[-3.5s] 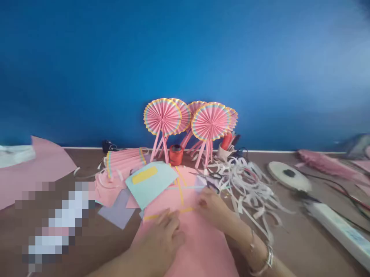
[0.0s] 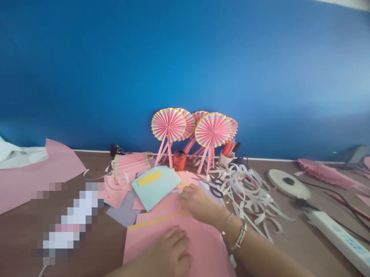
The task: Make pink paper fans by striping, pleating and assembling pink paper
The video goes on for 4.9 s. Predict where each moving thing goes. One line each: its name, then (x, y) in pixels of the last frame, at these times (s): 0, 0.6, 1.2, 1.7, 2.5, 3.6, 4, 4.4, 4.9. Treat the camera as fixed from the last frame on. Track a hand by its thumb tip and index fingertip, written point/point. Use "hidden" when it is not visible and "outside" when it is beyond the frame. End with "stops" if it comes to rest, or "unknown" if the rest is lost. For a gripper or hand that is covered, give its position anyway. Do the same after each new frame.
thin yellow paper strip: hidden hidden (185, 195) (186, 187) (193, 210) (193, 213) (193, 214) (194, 213) (191, 210)
left hand: (190, 268)/(187, 257) (185, 261)/(185, 257) (172, 200)/(175, 195) (184, 197)/(181, 203) (186, 223)/(190, 225) (185, 223)/(190, 226) (184, 224)/(191, 221) (182, 227)/(191, 217) (185, 216)/(192, 204)
right hand: (185, 205)/(182, 207) (184, 202)/(183, 202) (187, 185)/(187, 189) (195, 185)/(192, 184) (200, 205)/(202, 212) (202, 209)/(203, 215) (203, 210)/(204, 215) (203, 210)/(205, 215) (202, 205)/(204, 211)

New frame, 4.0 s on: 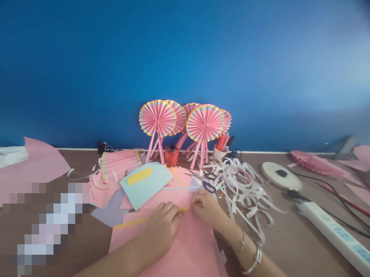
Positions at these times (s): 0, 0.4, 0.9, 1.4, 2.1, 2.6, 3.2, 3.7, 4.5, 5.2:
long light blue paper strip: (177, 189) (177, 189) (177, 189) (177, 189) (177, 189) (177, 189) (177, 189) (179, 189) (171, 200) (158, 213)
left hand: (175, 221)/(183, 218) (173, 225)/(183, 214) (176, 213)/(183, 201) (176, 207)/(178, 213) (181, 211)/(182, 209) (177, 208)/(176, 214) (181, 234)/(180, 239) (184, 244)/(188, 245) (156, 199)/(158, 206) (140, 214)/(130, 220)
right hand: (196, 206)/(196, 211) (196, 206)/(198, 211) (194, 201)/(195, 208) (191, 204)/(186, 209) (193, 180)/(184, 172) (190, 211)/(183, 214) (198, 190)/(193, 195) (195, 188)/(192, 190) (191, 197)/(186, 201) (184, 208)/(175, 210)

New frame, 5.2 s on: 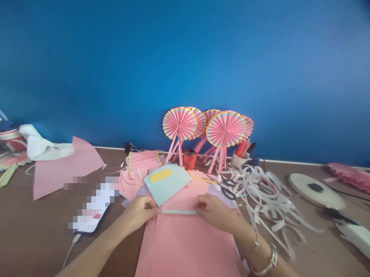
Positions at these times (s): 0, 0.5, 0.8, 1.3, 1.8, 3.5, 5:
left hand: (163, 210)/(154, 214) (162, 210)/(155, 217) (160, 212)/(155, 217) (160, 210)/(155, 218) (157, 212)/(155, 218) (207, 234)/(210, 229) (189, 208)/(196, 205)
right hand: (203, 210)/(194, 212) (205, 212)/(198, 215) (206, 212)/(200, 215) (208, 213)/(197, 214) (208, 214)/(197, 213) (254, 196)/(245, 196) (235, 190)/(224, 183)

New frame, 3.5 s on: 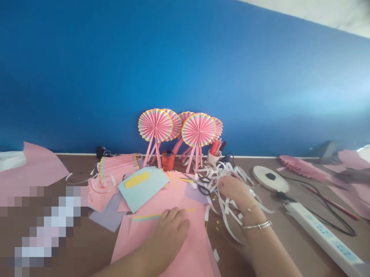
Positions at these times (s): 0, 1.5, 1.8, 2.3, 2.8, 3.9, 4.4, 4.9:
light blue paper sheet: (143, 188) (143, 188) (144, 183) (144, 165) (131, 163) (169, 170) (154, 162) (141, 155)
small yellow paper rectangle: (137, 180) (137, 180) (137, 178) hidden hidden hidden hidden (126, 182)
black-handled scissors: (200, 185) (199, 182) (200, 182) (202, 178) (204, 179) (205, 169) (188, 177) (178, 186)
left hand: (184, 232)/(186, 227) (165, 210)/(172, 205) (148, 194)/(151, 191) (131, 170)/(136, 169) (115, 159)/(119, 157) (146, 169)/(153, 164) unknown
right hand: (225, 189)/(219, 190) (209, 186)/(201, 180) (207, 186)/(200, 178) (203, 184)/(198, 177) (208, 184)/(200, 173) (194, 173)/(199, 167) (180, 183)/(183, 176) (173, 192)/(173, 186)

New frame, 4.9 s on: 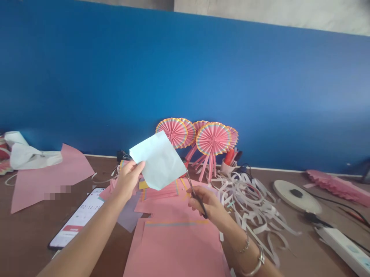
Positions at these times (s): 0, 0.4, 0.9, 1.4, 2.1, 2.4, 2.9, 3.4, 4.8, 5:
light blue paper sheet: (158, 161) (161, 164) (161, 164) (161, 164) (161, 164) (161, 164) (162, 166) (168, 173) (175, 182) (175, 182)
black-handled scissors: (194, 193) (194, 193) (194, 193) (194, 193) (193, 193) (193, 193) (194, 194) (196, 193) (200, 197) (200, 197)
left hand: (147, 160)/(147, 161) (150, 162)/(151, 162) (151, 162)/(152, 161) (151, 162)/(151, 162) (151, 162)/(151, 162) (151, 162)/(151, 162) (152, 163)/(151, 163) (156, 168)/(157, 167) (164, 174)/(166, 176) (164, 174)/(166, 175)
right hand: (188, 199)/(187, 193) (188, 199)/(187, 194) (188, 199)/(187, 194) (188, 199)/(187, 195) (188, 200)/(188, 196) (187, 201)/(189, 197) (188, 200)/(187, 197) (188, 198)/(189, 197) (198, 205)/(189, 194) (198, 205)/(189, 194)

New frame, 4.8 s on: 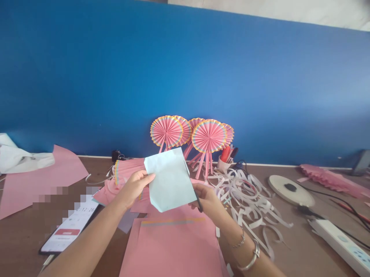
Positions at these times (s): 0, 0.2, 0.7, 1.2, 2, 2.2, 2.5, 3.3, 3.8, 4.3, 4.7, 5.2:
light blue paper sheet: (170, 180) (170, 180) (170, 180) (172, 187) (174, 188) (175, 191) (175, 194) (142, 184) (138, 191) stops
black-handled scissors: (196, 195) (196, 195) (197, 196) (197, 196) (198, 197) (197, 197) (197, 196) (212, 195) (212, 197) (218, 196) stops
short light blue paper strip: hidden hidden hidden hidden hidden hidden hidden (193, 193) (193, 193) (190, 199) (185, 194) (188, 205)
left hand: (159, 173)/(162, 175) (159, 173)/(161, 174) (159, 173)/(160, 175) (161, 179)/(163, 182) (162, 180)/(163, 183) (163, 182)/(164, 185) (165, 185)/(166, 189) (139, 174)/(140, 174) (159, 189)/(165, 189) (169, 205)/(179, 196) (173, 200)/(179, 201) (180, 205)/(186, 207)
right hand: (194, 203)/(185, 192) (194, 202)/(185, 192) (193, 200)/(186, 193) (192, 198)/(185, 190) (190, 197)/(186, 191) (191, 198)/(185, 190) (192, 196)/(186, 187) (215, 202)/(214, 196) (220, 208)/(213, 197) (188, 199)/(183, 191) (195, 193)/(191, 196) (191, 199)/(184, 189)

